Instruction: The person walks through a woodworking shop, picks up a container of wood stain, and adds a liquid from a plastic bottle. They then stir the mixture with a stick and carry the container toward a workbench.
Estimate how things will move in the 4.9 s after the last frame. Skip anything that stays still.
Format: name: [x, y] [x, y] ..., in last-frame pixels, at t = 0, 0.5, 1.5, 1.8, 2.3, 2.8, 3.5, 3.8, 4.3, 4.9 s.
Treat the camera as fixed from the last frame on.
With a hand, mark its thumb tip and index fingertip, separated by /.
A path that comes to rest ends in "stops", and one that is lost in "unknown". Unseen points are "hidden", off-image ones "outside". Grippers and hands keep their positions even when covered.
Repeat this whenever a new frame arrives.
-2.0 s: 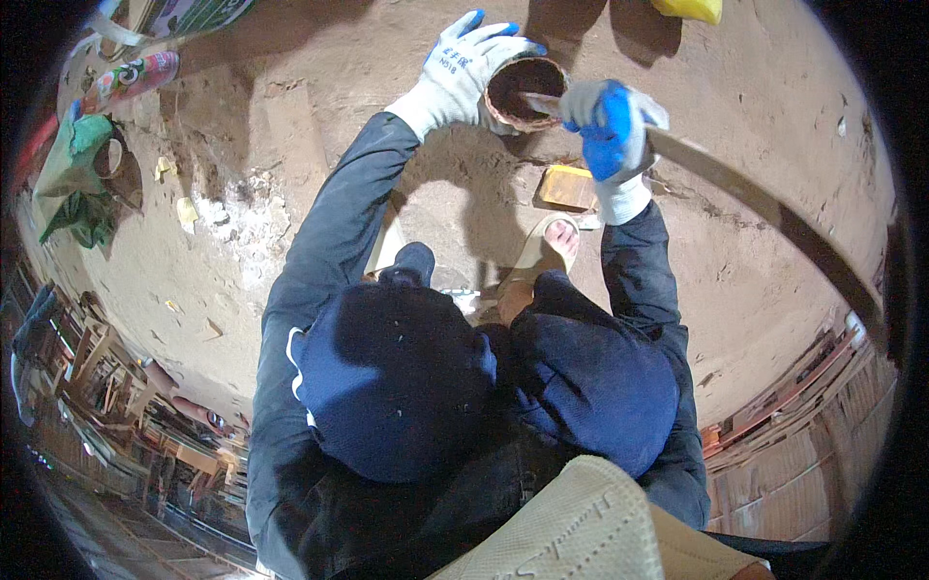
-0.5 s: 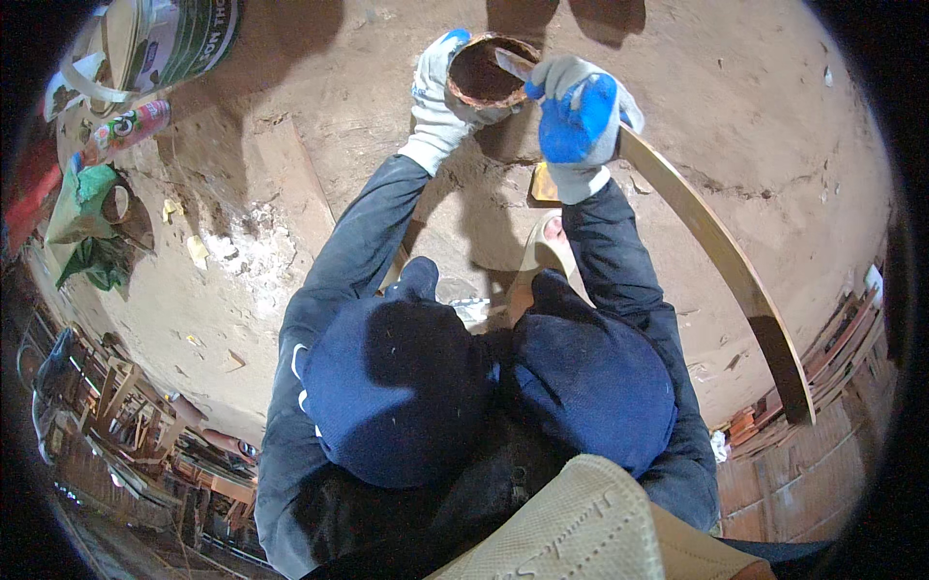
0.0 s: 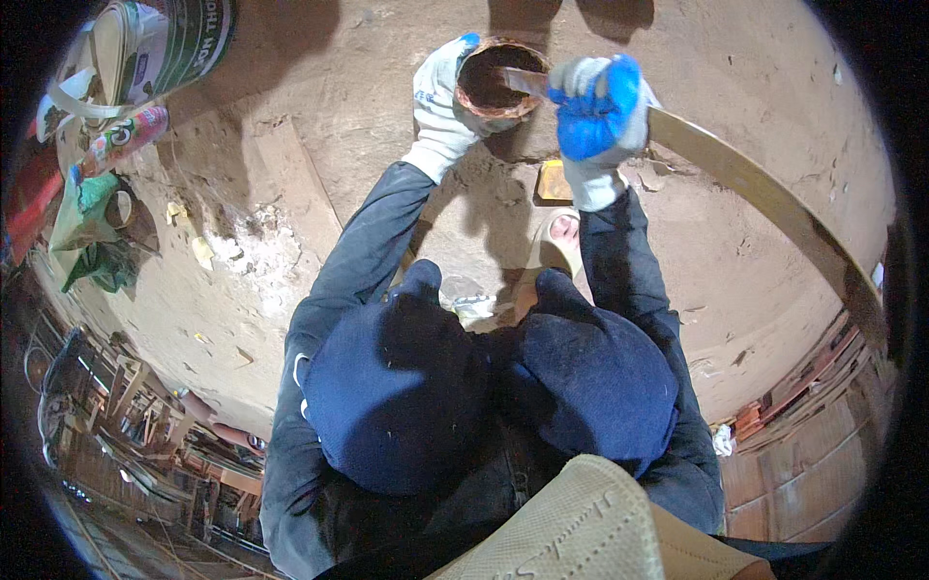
small can of brown wood stain: [501, 81] [494, 80] [508, 86] [512, 89] [514, 81] [504, 68] [487, 52] [485, 43] [484, 48] [495, 38]
long flat wooden stick: [718, 159] [703, 177] [694, 220] [701, 176] [697, 246] [682, 220] [684, 234] [658, 209] [707, 31] [619, 217]
left hand: [495, 78]/[479, 45] [498, 88]/[470, 45] [526, 114]/[505, 60] [517, 105]/[499, 47] [518, 97]/[502, 46] [530, 114]/[503, 42] [521, 93]/[484, 36] [524, 88]/[489, 31] [521, 79]/[487, 27] [518, 74]/[479, 19]
right hand: [628, 63]/[605, 105] [611, 87]/[592, 124] [596, 103]/[581, 134] [650, 90]/[615, 120] [595, 119]/[579, 147] [554, 82]/[548, 114] [651, 134]/[609, 153] [583, 69]/[551, 90] outside/[538, 24] [547, 67]/[535, 92]

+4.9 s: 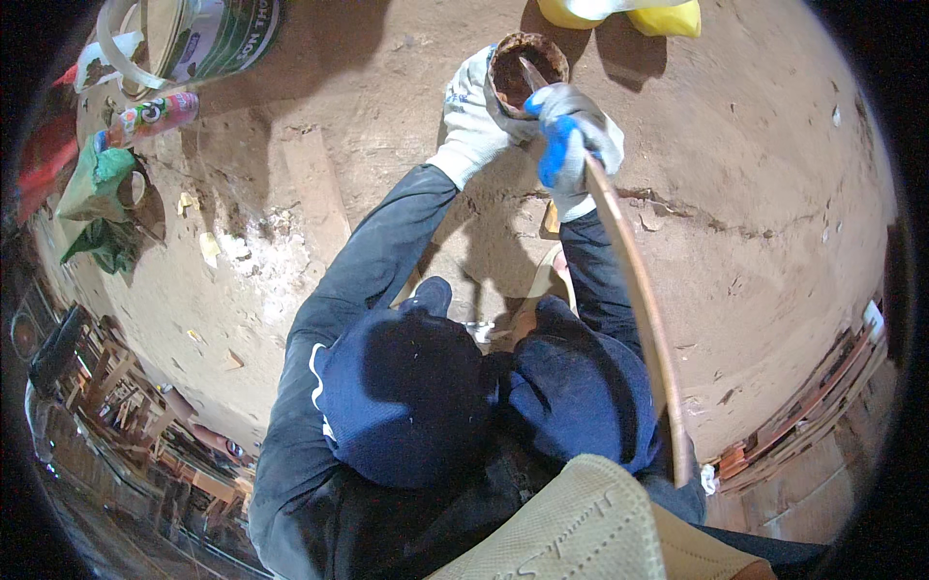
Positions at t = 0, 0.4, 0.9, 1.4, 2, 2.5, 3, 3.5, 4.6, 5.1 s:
small can of brown wood stain: [525, 75] [537, 99] [543, 94] [547, 95] [538, 102] [552, 102] [552, 111] [563, 115] [553, 137] [556, 133]
long flat wooden stick: [624, 246] [690, 240] [686, 259] [693, 245] [717, 230] [699, 268] [692, 248] [725, 247] [714, 244] [724, 253]
left hand: [541, 111]/[513, 56] [549, 128]/[517, 73] [554, 125]/[524, 74] [550, 135]/[523, 66] [550, 141]/[516, 76] [553, 145]/[540, 68] [554, 151]/[532, 73] [564, 150]/[548, 79] [548, 164]/[545, 97] [547, 166]/[542, 95]
right hand: [574, 107]/[560, 129] [634, 145]/[613, 171] [623, 152]/[604, 176] [625, 135]/[606, 156] [635, 141]/[606, 162] [641, 169]/[620, 192] [628, 144]/[602, 161] [611, 114]/[607, 141] [645, 168]/[630, 195] [662, 174]/[639, 200]

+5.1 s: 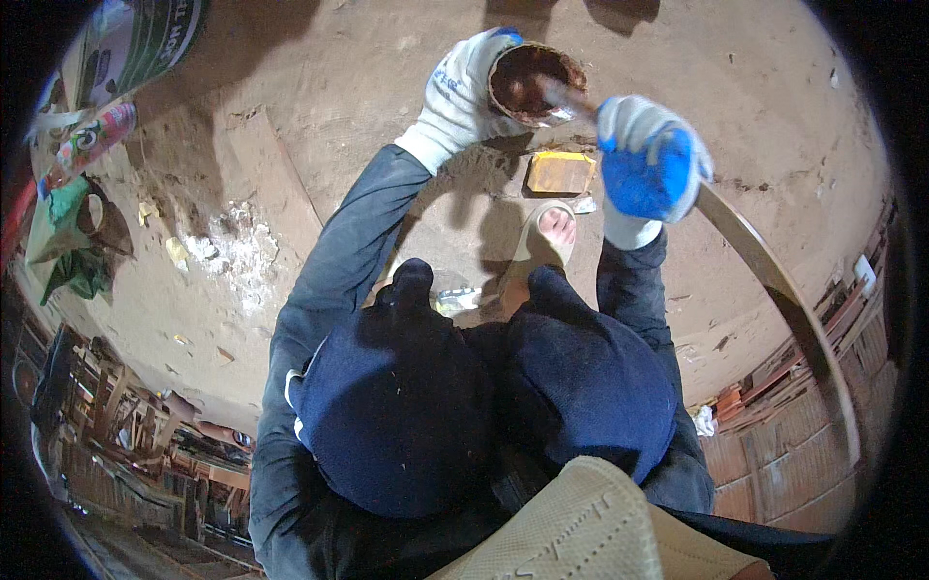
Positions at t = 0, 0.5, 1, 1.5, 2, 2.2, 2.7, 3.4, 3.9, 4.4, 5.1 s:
small can of brown wood stain: [534, 86] [527, 93] [530, 87] [533, 85] [528, 87] [531, 85] [529, 76] [517, 69] [512, 65] [521, 67] [568, 97]
long flat wooden stick: [740, 238] [730, 200] [718, 224] [751, 210] [712, 218] [736, 219] [676, 239] [689, 232] [654, 224] [735, 251] [735, 247]
left hand: [525, 121]/[515, 44] [513, 107]/[516, 46] [513, 107]/[518, 44] [515, 84]/[520, 48] [510, 105]/[526, 43] [511, 106]/[526, 43] [528, 124]/[497, 29] [515, 102]/[507, 23] [512, 103]/[511, 22] [518, 104]/[515, 24] [546, 104]/[561, 44]
right hand: [671, 141]/[641, 168] [648, 122]/[628, 150] [620, 117]/[602, 146] [672, 123]/[655, 152] [622, 109]/[605, 139] [654, 118]/[633, 148] [629, 121]/[589, 130] [599, 134]/[593, 119] [558, 145]/[559, 125] [596, 124]/[598, 105] [629, 119]/[628, 103]

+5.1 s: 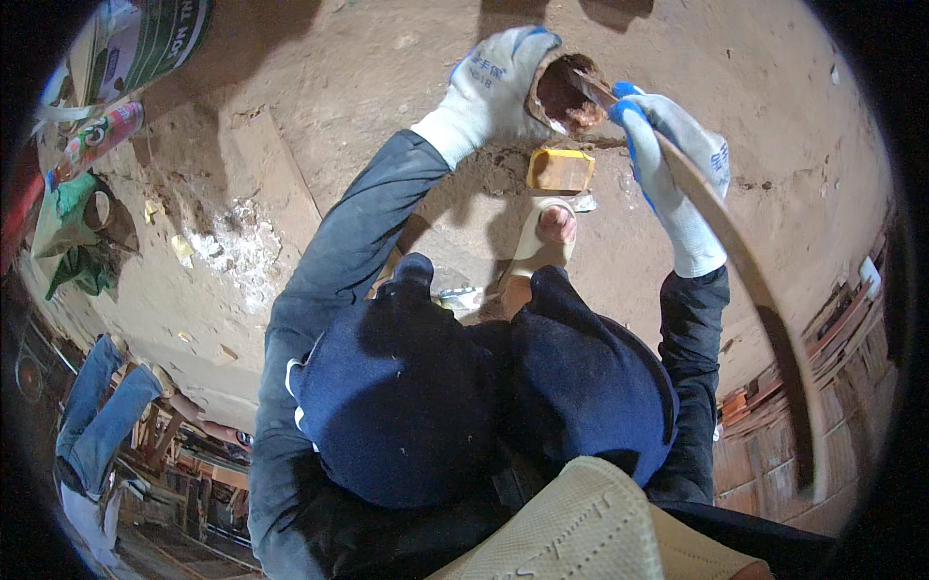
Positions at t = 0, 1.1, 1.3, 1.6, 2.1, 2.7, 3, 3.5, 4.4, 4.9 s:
small can of brown wood stain: [566, 94] [560, 92] [579, 92] [577, 119] [546, 125] [571, 115] [552, 113] [562, 109] [587, 106] [586, 143]
long flat wooden stick: [734, 241] [770, 189] [749, 257] [756, 259] [728, 254] [742, 273] [740, 250] [750, 247] [766, 250] [751, 200]
left hand: [544, 102]/[557, 41] [555, 129]/[545, 49] [578, 136]/[546, 47] [578, 156]/[562, 71] [539, 145]/[568, 75] [553, 151]/[539, 66] [555, 146]/[560, 65] [553, 140]/[567, 66] [575, 141]/[586, 67] [570, 165]/[585, 91]
right hand: [624, 113]/[624, 97] [681, 103]/[651, 123] [698, 133]/[658, 153] [702, 152]/[669, 178] [655, 158]/[631, 184] [696, 171]/[659, 195] [650, 134]/[628, 160] [689, 160]/[648, 175] [699, 137]/[666, 150] [674, 130]/[657, 162]

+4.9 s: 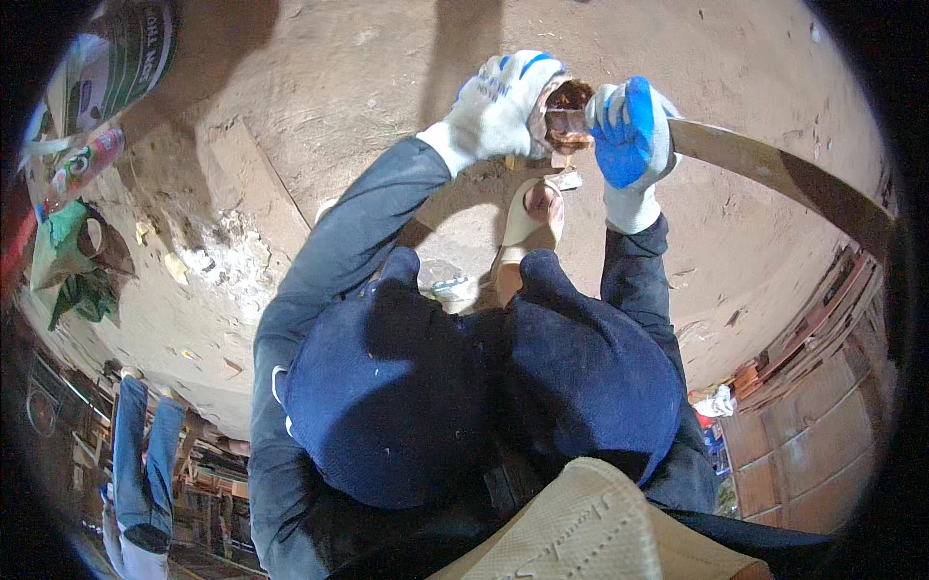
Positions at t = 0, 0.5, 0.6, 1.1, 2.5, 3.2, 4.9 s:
small can of brown wood stain: [563, 116] [516, 98] [506, 100] [525, 84] [550, 119] [529, 99] [507, 95]
long flat wooden stick: [740, 154] [726, 178] [714, 184] [732, 137] [726, 98] [731, 228] [716, 143]
left hand: [549, 141]/[556, 63] [509, 129]/[522, 52] [507, 123]/[522, 48] [516, 117]/[527, 36] [534, 147]/[542, 66] [529, 139]/[525, 55] [504, 132]/[495, 44]
right hand: [648, 88]/[635, 124] [668, 119]/[639, 148] [617, 99]/[602, 132] [631, 73]/[608, 85] [657, 63]/[646, 104] [638, 113]/[613, 142] [633, 77]/[616, 115]

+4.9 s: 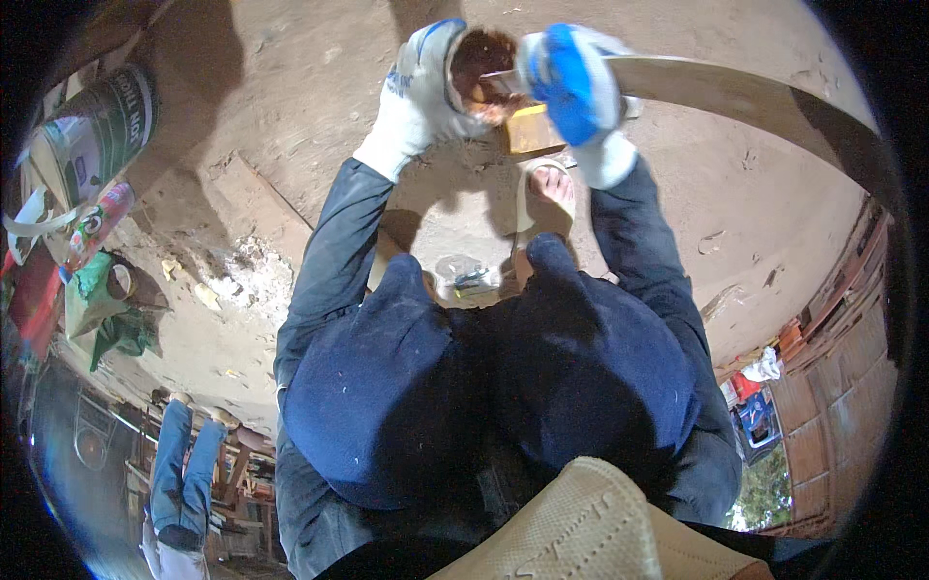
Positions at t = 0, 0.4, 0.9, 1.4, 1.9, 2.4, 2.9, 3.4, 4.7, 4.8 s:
small can of brown wood stain: [485, 75] [455, 55] [457, 57] [459, 59] [487, 48] [476, 68] [457, 59] [502, 88] [476, 86] [456, 59]
long flat wooden stick: [708, 87] [731, 104] outside [709, 74] [718, 111] [693, 61] [762, 157] [732, 171] [699, 140] [687, 94]
left hand: [492, 113]/[459, 26] [480, 92]/[472, 13] [427, 81]/[394, 12] [475, 95]/[437, 19] [499, 92]/[459, 15] [491, 107]/[460, 25] [489, 106]/[439, 32] [541, 153]/[475, 41] [491, 131]/[438, 38] [477, 102]/[416, 21]
right hand: [599, 30]/[592, 75] [556, 4]/[543, 24] [491, 10]/outside [553, 1]/[547, 53] [595, 34]/[584, 80] [570, 12]/[567, 60] [770, 116]/[722, 145] [854, 253]/[804, 260] [585, 66]/[573, 129] [618, 27]/[588, 85]

